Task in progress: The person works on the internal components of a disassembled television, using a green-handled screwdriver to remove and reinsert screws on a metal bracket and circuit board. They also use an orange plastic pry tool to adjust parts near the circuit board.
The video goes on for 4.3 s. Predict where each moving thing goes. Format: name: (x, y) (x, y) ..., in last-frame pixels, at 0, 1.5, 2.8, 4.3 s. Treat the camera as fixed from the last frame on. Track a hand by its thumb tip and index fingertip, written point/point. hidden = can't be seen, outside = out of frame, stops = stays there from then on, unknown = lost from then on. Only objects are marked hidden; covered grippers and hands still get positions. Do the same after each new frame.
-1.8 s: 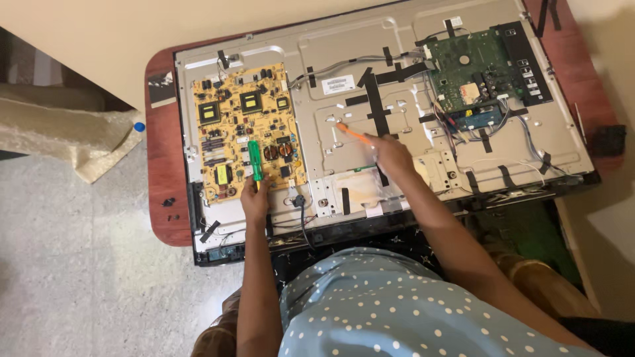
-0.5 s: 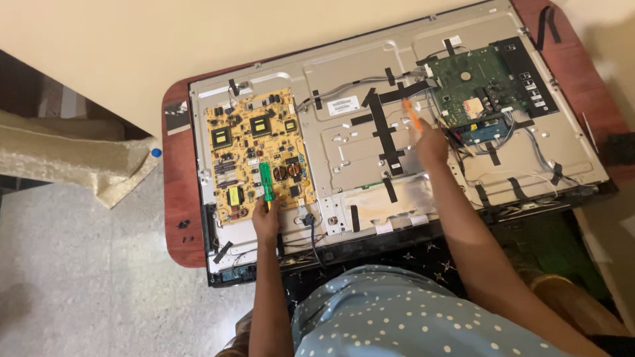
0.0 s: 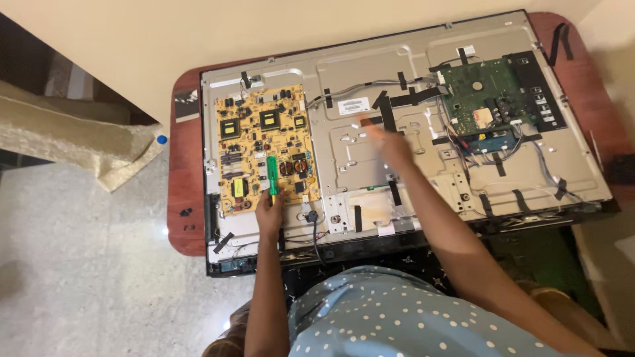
orange toothbrush: (373, 130) (357, 138) (359, 157) (433, 173)
right hand: (376, 138)/(373, 134) (381, 143)/(366, 138) (379, 160)/(366, 159) (456, 189)/(445, 177)

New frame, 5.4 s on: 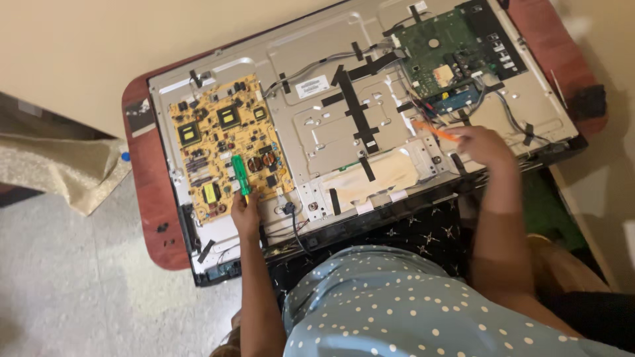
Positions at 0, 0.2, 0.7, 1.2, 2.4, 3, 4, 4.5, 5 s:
orange toothbrush: (440, 134) (481, 115) (507, 120) (470, 132) (500, 121) (495, 124) (532, 122) (483, 130) (457, 159)
green-handled screwdriver: (242, 179) (242, 182) (245, 184) (246, 184) (245, 185) (245, 189) (240, 195) stops
right hand: (461, 148)/(449, 133) (493, 134)/(493, 119) (515, 141)/(516, 129) (488, 147)/(486, 135) (512, 139)/(508, 128) (506, 147)/(507, 132) (536, 136)/(541, 130) (502, 145)/(498, 137) (478, 169)/(470, 163)

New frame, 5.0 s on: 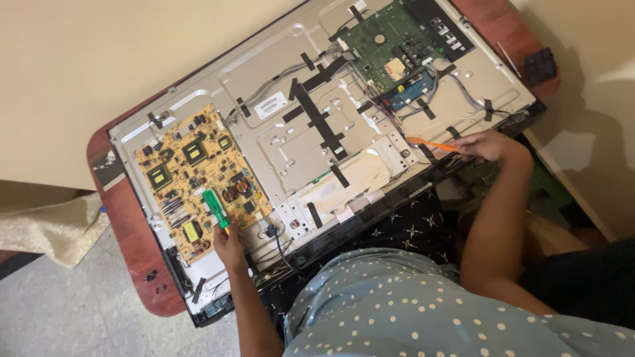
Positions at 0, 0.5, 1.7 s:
orange toothbrush: (435, 145) (434, 146) (543, 115)
right hand: (457, 151)/(448, 146) (463, 154)/(455, 149) (554, 138)/(555, 124)

